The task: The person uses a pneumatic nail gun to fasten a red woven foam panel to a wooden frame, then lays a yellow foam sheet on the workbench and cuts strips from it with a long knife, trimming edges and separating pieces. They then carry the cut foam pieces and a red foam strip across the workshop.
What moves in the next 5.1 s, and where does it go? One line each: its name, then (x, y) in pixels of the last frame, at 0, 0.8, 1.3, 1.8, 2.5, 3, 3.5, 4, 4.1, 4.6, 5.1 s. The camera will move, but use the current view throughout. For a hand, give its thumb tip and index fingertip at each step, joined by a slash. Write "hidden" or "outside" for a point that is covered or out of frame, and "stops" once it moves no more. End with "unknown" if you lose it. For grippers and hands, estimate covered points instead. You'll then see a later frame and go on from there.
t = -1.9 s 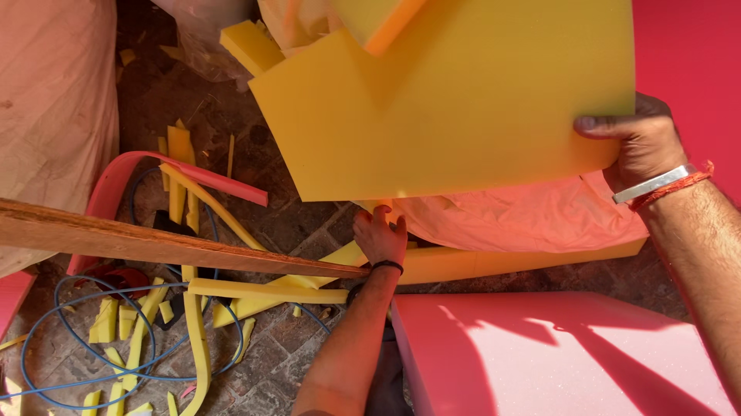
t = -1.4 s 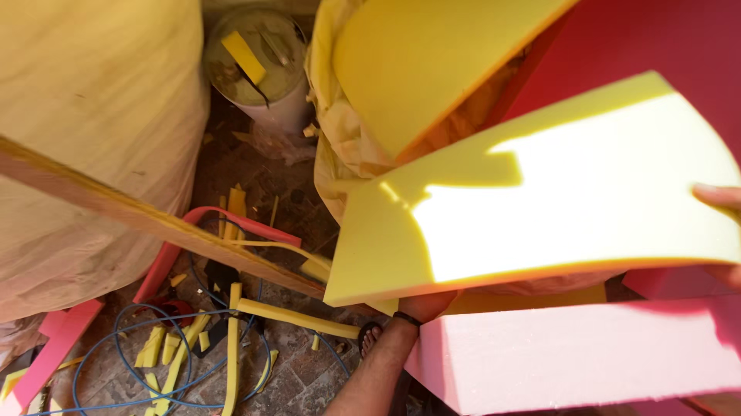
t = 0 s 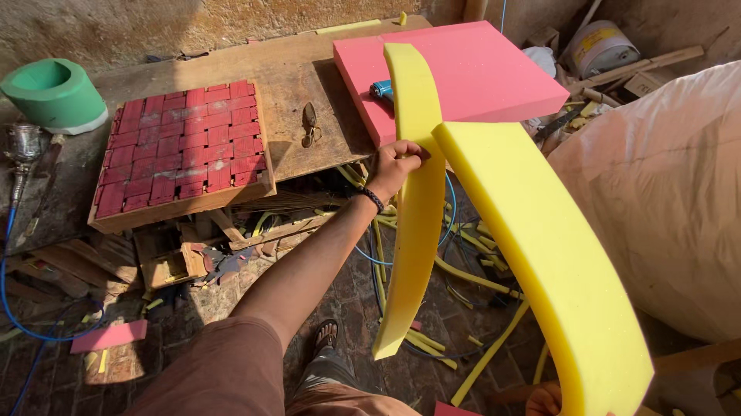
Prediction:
wide yellow foam sheet: (550, 254) (321, 162) (236, 135) (244, 134) (242, 144) (235, 146) (234, 142) (235, 146) (234, 145) (239, 146) (235, 151)
long yellow foam strip: (419, 196) (341, 117) stops
left hand: (424, 155)/(430, 152) (193, 141)/(212, 146) (117, 164)/(122, 168) (143, 175)/(144, 176) (144, 184)/(143, 183) (142, 185)/(132, 181) (135, 187)/(128, 182) (135, 185)/(129, 185) (132, 183)/(126, 183) (138, 188)/(137, 187) (140, 185)/(135, 178)
right hand: (581, 357)/(574, 341) (386, 191)/(390, 187) (306, 129)/(307, 128) (310, 132)/(313, 131) (308, 140)/(313, 138) (303, 144)/(310, 142) (304, 134)/(308, 127) (309, 145)/(312, 139) stops

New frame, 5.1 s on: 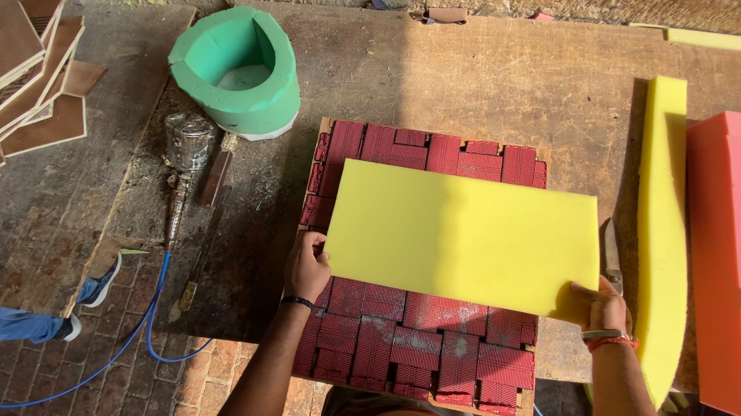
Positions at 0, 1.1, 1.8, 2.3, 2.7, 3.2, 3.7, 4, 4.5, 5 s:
wide yellow foam sheet: (461, 239) (454, 220) (467, 228) (454, 250) (441, 251) (430, 229) stops
long flat metal knife blade: hidden hidden hidden outside outside outside outside outside (663, 251) (524, 195)
left hand: (324, 251)/(321, 239) (388, 260)/(372, 225) (229, 273)/(219, 259) (343, 284)/(344, 262) (448, 320)/(456, 297) (524, 318)/(519, 266) (523, 327)/(511, 271) (521, 327)/(512, 270) (477, 238)/(469, 204) (483, 238)/(485, 200)
right hand: (575, 284)/(578, 273) (424, 223)/(440, 187) (404, 264)/(428, 228) (450, 372)/(458, 362) outside (638, 380)/(647, 373) outside outside (650, 313)/(654, 297) (511, 246)/(523, 224)

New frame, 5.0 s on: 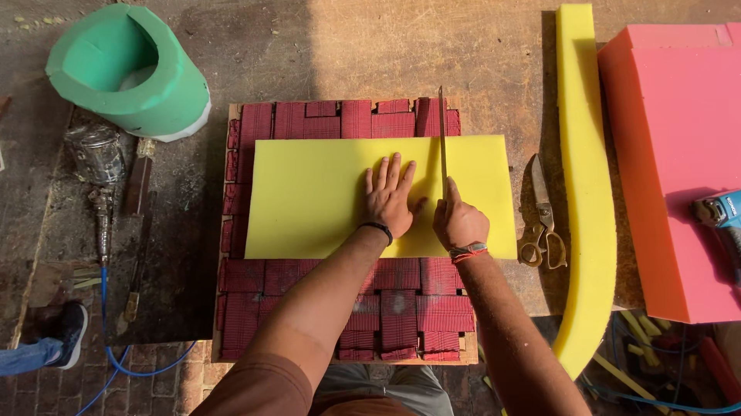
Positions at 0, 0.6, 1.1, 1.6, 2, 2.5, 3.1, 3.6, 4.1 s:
long flat metal knife blade: (442, 148) (447, 276) (542, 263) (676, 94) (620, 136) (467, 169) (436, 168) (441, 278) (460, 198)
small rectangular yellow foam block: hidden (481, 201) (481, 201) (584, 137) (539, 170) (516, 167) stops
left hand: (417, 199)/(410, 160) (434, 202)/(419, 161) (426, 217)/(413, 177) (418, 218)/(404, 180) (414, 213)/(400, 176) (417, 187)/(411, 155) (425, 187)/(421, 154) (428, 190)/(424, 157) (420, 208)/(411, 174)
right hand: (441, 201)/(450, 177) (447, 322)/(455, 290) (513, 337)/(512, 329) (600, 167)/(597, 164) (560, 203)/(556, 199) (456, 233)/(470, 206) (435, 223)/(443, 196) (442, 315)/(449, 281) (464, 263)/(469, 252)

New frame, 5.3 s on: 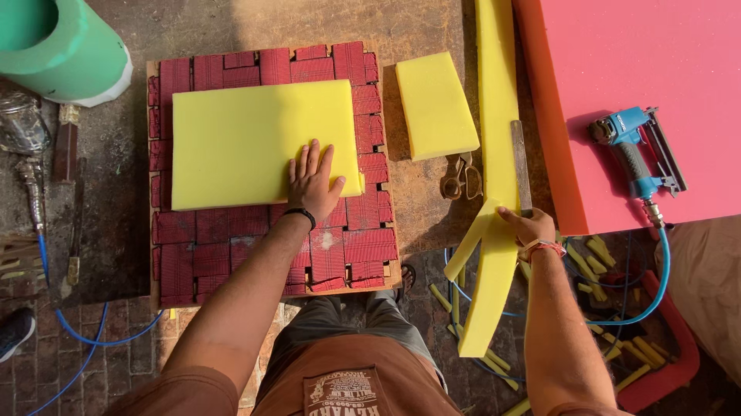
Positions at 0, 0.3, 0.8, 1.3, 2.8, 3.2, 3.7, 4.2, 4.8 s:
long yellow foam strip: (499, 173) (550, 181) (475, 284) (297, 250) (366, 220) (401, 195) (383, 206) stops
long flat metal knife blade: (521, 168) (584, 143) hidden hidden (502, 213) (510, 203) (440, 189) (373, 184) (383, 266)
thin yellow foam sliver: (469, 243) (513, 227) hidden hidden hidden hidden hidden hidden hidden
left hand: (341, 178)/(329, 145) (336, 208)/(327, 166) (326, 256)/(348, 241) (219, 222)/(225, 217) (318, 207)/(305, 174) (361, 211)/(352, 173) (366, 202)/(360, 169) stops
right hand: (500, 209)/(513, 220) (565, 214)/(589, 217) (569, 181)/(576, 190) (502, 192)/(495, 190) (442, 198)/(448, 209) (443, 196)/(445, 202) (409, 262)/(426, 239) (379, 235)/(383, 210) (392, 325)/(392, 298)

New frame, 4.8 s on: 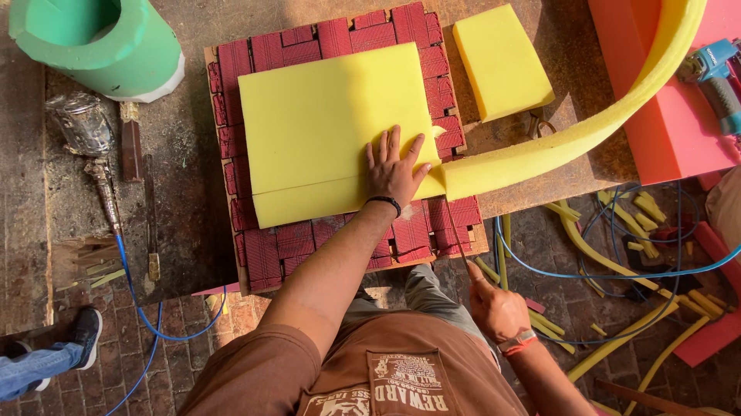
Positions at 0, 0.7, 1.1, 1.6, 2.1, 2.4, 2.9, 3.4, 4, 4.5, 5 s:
long yellow foam strip: (619, 112) (651, 70) (664, 26) (499, 88) (424, 204) (427, 214) (456, 207) (460, 206) (486, 204) (482, 208) (482, 208)
long flat metal knife blade: (455, 231) (600, 114) (668, 70) (555, 86) (566, 189) (564, 211) (572, 216) (568, 219) (574, 204) (500, 192) (446, 176)
left hand: (429, 167)/(421, 135) (402, 175)/(391, 142) (398, 173)/(386, 139) (380, 186)/(367, 174) (278, 218)/(265, 218) (288, 223)/(283, 222) (281, 228)/(278, 232) (276, 229)/(272, 232) (390, 237)/(383, 205) (442, 207)/(439, 173) (437, 207)/(437, 176)
right hand: (472, 289)/(470, 261) (541, 154)/(539, 157) (575, 105)/(565, 116) (487, 114)/(465, 120) (506, 172)/(512, 170) (506, 189)/(510, 192) (495, 200)/(500, 201) (491, 201)/(500, 198) (487, 199)/(496, 199) (493, 253)/(500, 239) (454, 232)/(456, 209)

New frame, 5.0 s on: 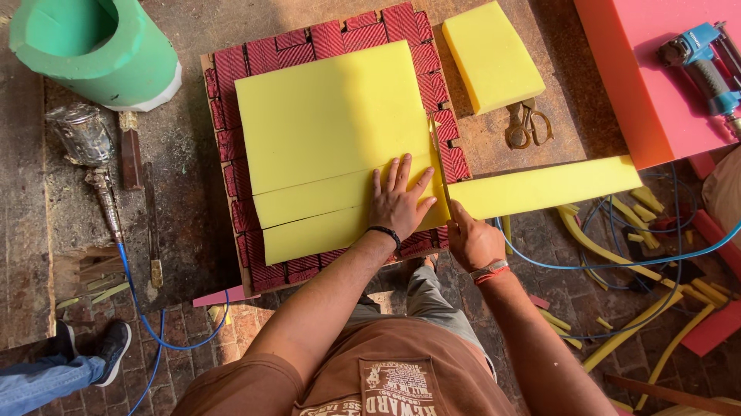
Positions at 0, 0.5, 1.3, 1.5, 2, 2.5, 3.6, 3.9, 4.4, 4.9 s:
long yellow foam strip: (480, 198) (480, 198) (561, 109) (587, 17) (556, 81) stops
long flat metal knife blade: (440, 168) (459, 253) (611, 92) outside (266, 200) (277, 218) (481, 169) (478, 169) (423, 80) (529, 110)
short narrow yellow foam strip: hidden hidden hidden hidden hidden hidden (354, 225) (336, 266) (154, 262) (370, 116)
left hand: (433, 200)/(431, 169) (433, 198)/(430, 167) (422, 195)/(417, 168) (405, 192)/(402, 168) (281, 230)/(252, 232) (278, 221)/(265, 224) (263, 263)/(259, 267) (251, 329)/(247, 329) (187, 358)/(192, 353) (285, 183)/(290, 186)
right hand: (451, 222)/(452, 201) (468, 304)/(467, 279) (539, 152)/(555, 148) (596, 44)/(619, 26) (331, 204)/(324, 194) (336, 208)/(317, 203) (543, 153)/(510, 152) (530, 154)/(512, 151) (460, 153)/(458, 147) (506, 196)/(505, 190)

